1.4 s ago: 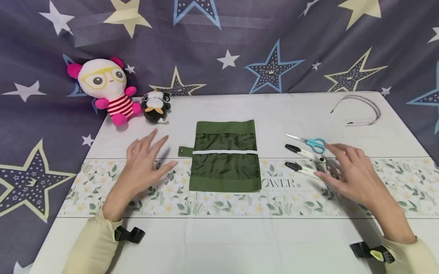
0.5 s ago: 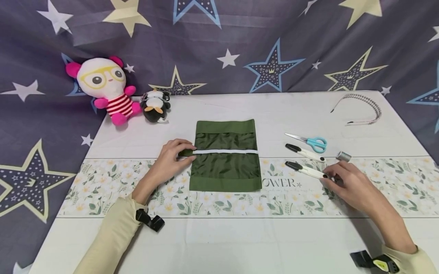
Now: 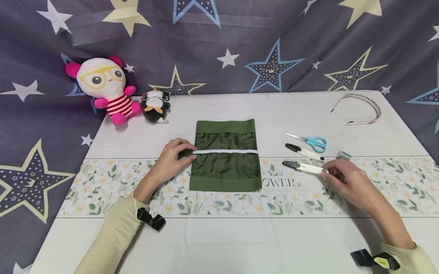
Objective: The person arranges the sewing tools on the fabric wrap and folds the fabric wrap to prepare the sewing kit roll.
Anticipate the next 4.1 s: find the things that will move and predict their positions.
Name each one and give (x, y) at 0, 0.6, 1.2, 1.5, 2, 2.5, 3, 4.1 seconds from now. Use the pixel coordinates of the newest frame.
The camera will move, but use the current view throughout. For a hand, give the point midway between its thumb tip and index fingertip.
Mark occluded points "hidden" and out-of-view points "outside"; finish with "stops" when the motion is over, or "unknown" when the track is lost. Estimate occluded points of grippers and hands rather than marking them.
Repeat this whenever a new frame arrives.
white thread snips with black cap: (303, 167) (300, 160) (294, 152) (289, 146) (281, 140) (267, 133) (253, 130) (236, 132)
right hand: (317, 173) (312, 159) (303, 143) (299, 137) (287, 129) (273, 121) (258, 117) (238, 117)

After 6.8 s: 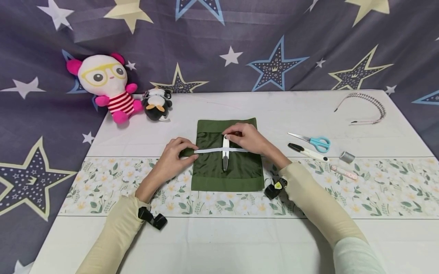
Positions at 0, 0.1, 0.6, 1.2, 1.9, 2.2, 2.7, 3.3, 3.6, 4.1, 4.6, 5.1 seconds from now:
right hand: (221, 135) (221, 136) (220, 139) (220, 142) (237, 136) (256, 136) (284, 138) (308, 146) (317, 151) (321, 159) stops

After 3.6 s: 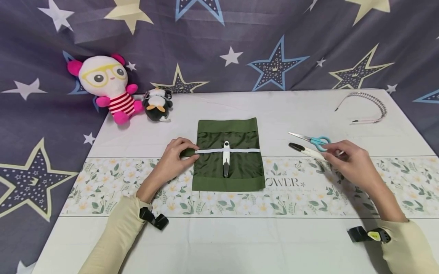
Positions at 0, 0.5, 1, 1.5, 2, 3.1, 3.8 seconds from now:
white thread snips with black cap: (308, 151) (308, 151) (308, 151) (308, 151) (309, 150) (309, 141) (304, 136)
right hand: (318, 151) (322, 158) (321, 160) (321, 160) (323, 155) (322, 140) (316, 132)

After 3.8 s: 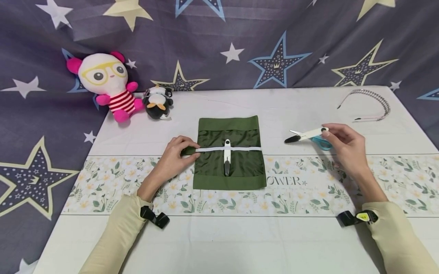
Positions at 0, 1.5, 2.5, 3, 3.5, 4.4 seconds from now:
white thread snips with black cap: (307, 135) (262, 125) (234, 125) (227, 130) (224, 130) (220, 132)
left hand: (196, 152) (205, 151) stops
right hand: (318, 130) (270, 114) (239, 113) (229, 114) (225, 115) (218, 118)

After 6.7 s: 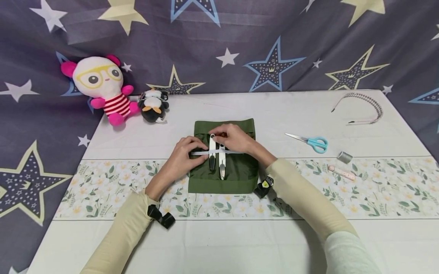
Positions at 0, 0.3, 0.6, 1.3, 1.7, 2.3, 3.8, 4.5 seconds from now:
right hand: (207, 135) (207, 138) (207, 140) (207, 142) (207, 144) (206, 145) (239, 130) (292, 128)

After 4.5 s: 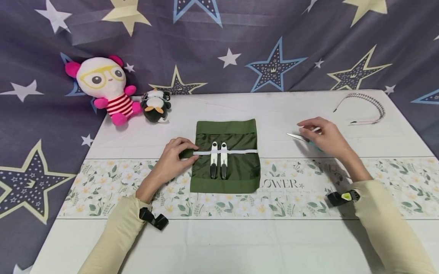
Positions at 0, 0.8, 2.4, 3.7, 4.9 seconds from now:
right hand: (294, 128) (318, 141) (321, 138) (323, 132) (316, 126)

